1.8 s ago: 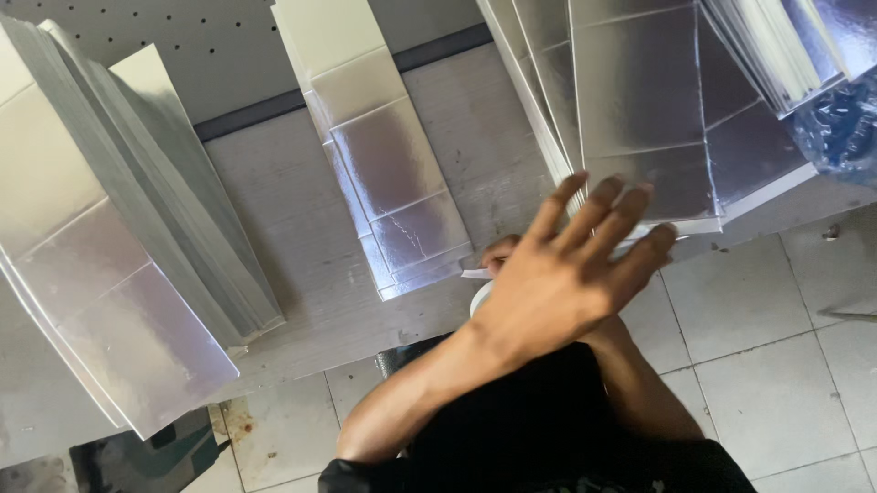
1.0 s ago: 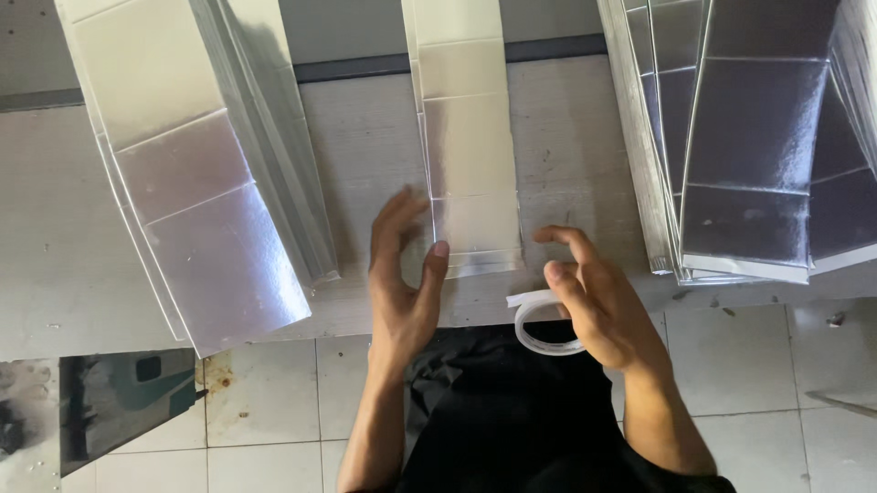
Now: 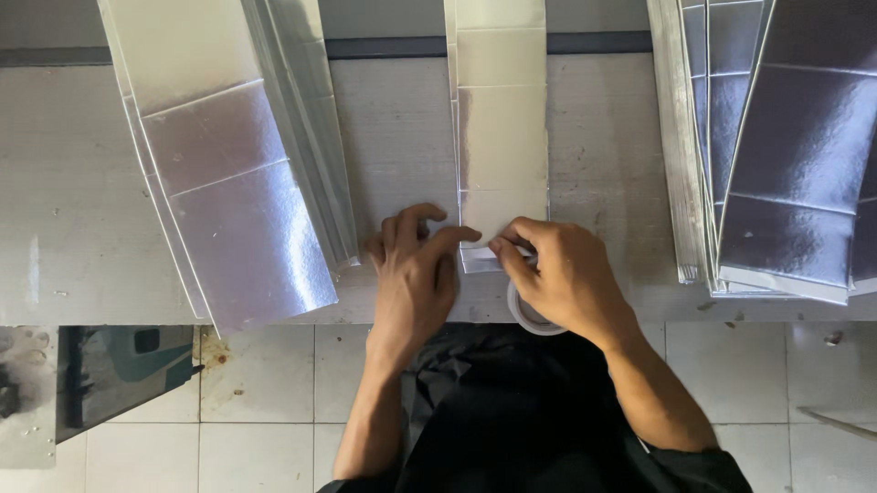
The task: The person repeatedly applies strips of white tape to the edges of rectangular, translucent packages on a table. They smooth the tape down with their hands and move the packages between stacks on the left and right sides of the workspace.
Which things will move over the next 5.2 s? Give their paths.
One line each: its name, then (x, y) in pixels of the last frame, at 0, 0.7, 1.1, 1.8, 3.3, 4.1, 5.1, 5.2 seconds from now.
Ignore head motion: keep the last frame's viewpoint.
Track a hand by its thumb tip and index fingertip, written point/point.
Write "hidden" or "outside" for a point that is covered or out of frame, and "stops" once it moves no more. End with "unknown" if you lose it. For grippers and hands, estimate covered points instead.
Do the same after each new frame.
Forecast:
white tape roll: (540, 301) (523, 310) (524, 314) (602, 302) (596, 307) (610, 317) (584, 298) (582, 297)
creased silver foil sheet: (503, 123) (503, 123) (503, 123) (503, 123) (503, 123) (509, 120) (801, 121) (806, 130)
left hand: (448, 256)/(472, 240) (455, 255)/(473, 241) (467, 253)/(474, 239) (468, 254)/(474, 239) (552, 240)/(546, 184) (547, 267)/(542, 203) (820, 288)/(863, 264) (822, 270)/outside
right hand: (495, 245)/(502, 257) (486, 241)/(494, 259) (482, 247)/(497, 253) (557, 254)/(570, 258) (566, 243)/(579, 268) (598, 265)/(597, 263) (589, 251)/(582, 235) (602, 251)/(596, 220)

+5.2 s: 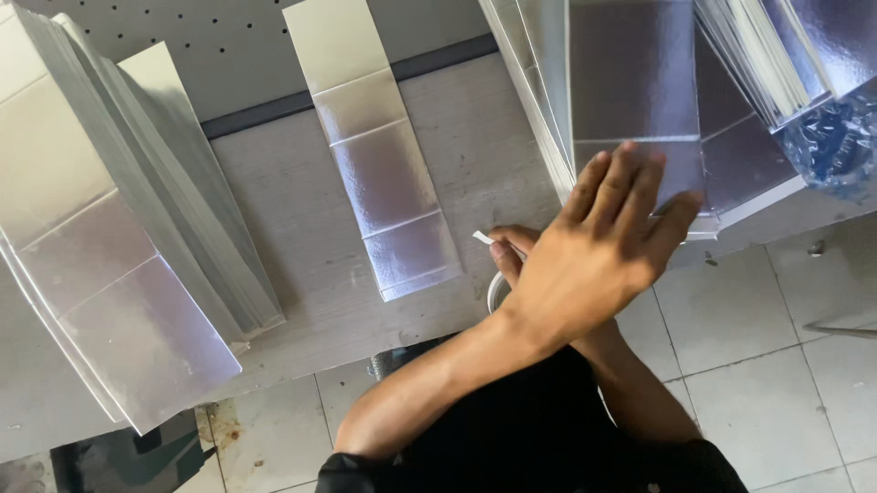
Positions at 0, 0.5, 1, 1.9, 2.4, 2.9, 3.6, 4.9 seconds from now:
white tape roll: (504, 292) (520, 302) (511, 312) (440, 332) (441, 334) (482, 326) (509, 306) (508, 326)
left hand: (673, 216)/(710, 191) (507, 265)/(503, 219) (268, 345)/(214, 336) (352, 303)/(376, 280) (375, 298)/(383, 267) (379, 298)/(382, 266) (381, 300)/(385, 265) (452, 264)/(435, 210)
right hand: (508, 244)/(497, 216) (517, 250)/(497, 238) (479, 257)/(475, 251) (385, 296)/(393, 295) (387, 293)/(397, 293) (414, 290)/(443, 277) (450, 273)/(482, 268) (471, 286)/(475, 287)

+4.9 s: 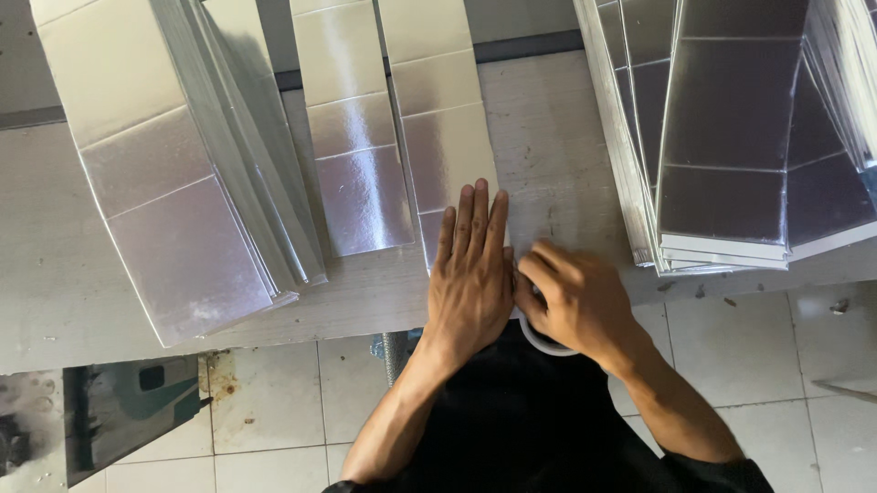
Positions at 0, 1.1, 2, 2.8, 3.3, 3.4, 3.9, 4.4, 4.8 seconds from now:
white tape roll: (548, 323) (548, 305) (559, 305) (563, 303) (521, 232) (521, 232) (520, 244) stops
creased silver foil sheet: (444, 130) (742, 103) (718, 130) stops
creased silver foil sheet: (348, 103) (348, 103) (350, 100) (392, 87) (111, 137) (108, 147) (108, 147) (108, 147) hidden
left hand: (506, 251)/(501, 195) (762, 275)/(846, 245) (453, 224)/(412, 168) (353, 243)/(341, 198) (90, 334)/(12, 280) (91, 328)/(27, 274) (158, 330)/(71, 302) (168, 357)/(86, 316) (153, 377)/(97, 337)
right hand: (518, 278)/(521, 279) (552, 243)/(554, 252) (531, 252)/(538, 252) (534, 242)/(542, 235) (472, 206)/(506, 125) (479, 199)/(486, 135) (479, 196)/(476, 133) (248, 354)/(267, 246) (234, 404)/(246, 285)

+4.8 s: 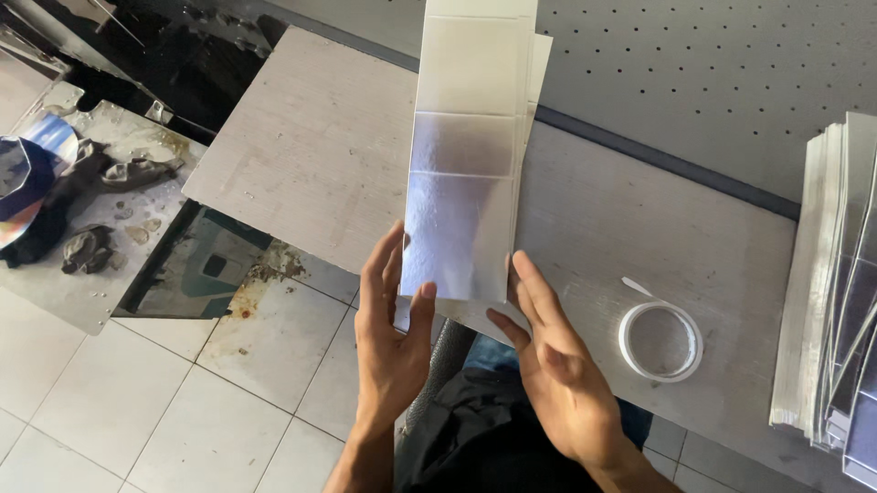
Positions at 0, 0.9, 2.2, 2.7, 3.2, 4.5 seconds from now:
white tape roll: (659, 341) (659, 341) (659, 341) (659, 341) (659, 341) (715, 444)
bundle of silver foil sheets: (466, 126) (475, 205) outside (642, 307) (602, 254) (674, 235)
left hand: (428, 285)/(401, 232) (440, 364)/(404, 305) (369, 392)/(488, 393) (506, 438)/(490, 376) (557, 382)/(538, 347) (646, 362)/(646, 345)
right hand: (545, 345)/(520, 256) (537, 344)/(525, 297) outside/(772, 461) (778, 200)/(770, 172) (673, 175)/(712, 104) (745, 416)/(733, 406)

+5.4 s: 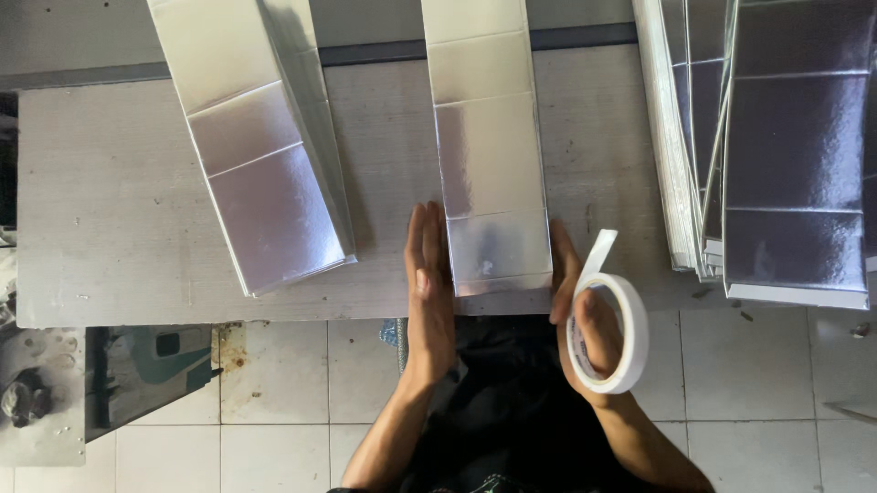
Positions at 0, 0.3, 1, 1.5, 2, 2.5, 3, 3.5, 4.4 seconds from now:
white tape roll: (608, 333) (626, 326) (555, 367) (561, 356) (557, 342) (561, 338) (509, 309) (542, 303) (599, 291)
left hand: (404, 270)/(419, 208) (449, 276)/(429, 204) (531, 381)/(526, 351) (471, 330)/(453, 318) (462, 303)/(446, 272) (449, 302)/(449, 270) (465, 302)/(460, 262) (438, 290)/(460, 263) (458, 289)/(467, 269)
right hand: (583, 299)/(554, 337) (601, 289)/(568, 320) (581, 380)/(547, 335) (563, 334)/(561, 342) (577, 316)/(568, 332) (551, 310)/(555, 327) (476, 279)/(491, 294) (469, 275)/(486, 296) (549, 287)/(574, 279)

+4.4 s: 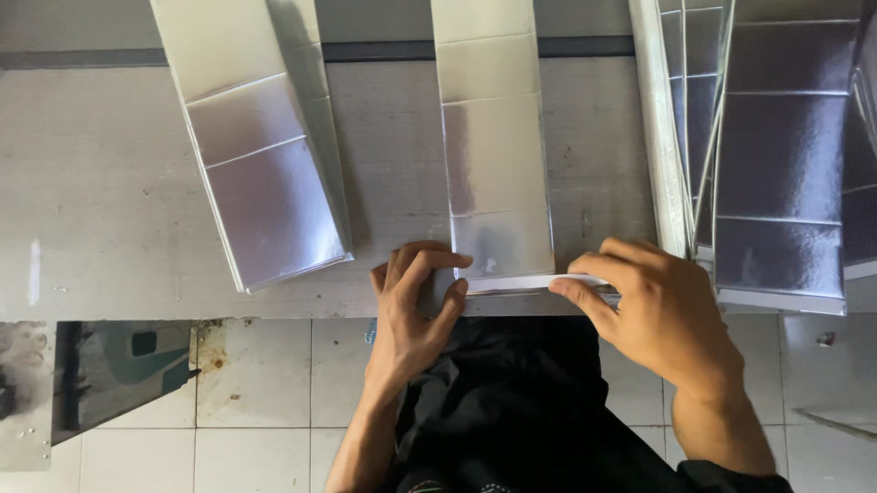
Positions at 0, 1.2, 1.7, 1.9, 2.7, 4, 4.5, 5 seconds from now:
white tape roll: (603, 292) (582, 315) (582, 325) (581, 323) (604, 318) (609, 318) (593, 323) (596, 304)
creased silver foil sheet: (493, 129) (493, 129) (493, 129) (493, 129) (495, 121) (823, 104) (818, 120) (821, 118)
left hand: (461, 287)/(470, 268) (479, 271)/(469, 265) (521, 266)/(537, 219) (538, 265)/(540, 200) (523, 286)/(536, 241) (786, 291)/(829, 265) (776, 317)/(850, 289) (802, 332)/(856, 303)
right hand: (551, 287)/(575, 281) (540, 275)/(576, 299) (559, 256)/(565, 299) (561, 266)/(566, 298) (627, 256)/(586, 281) (615, 263)/(594, 284) (583, 265)/(582, 282) (570, 266)/(581, 279)

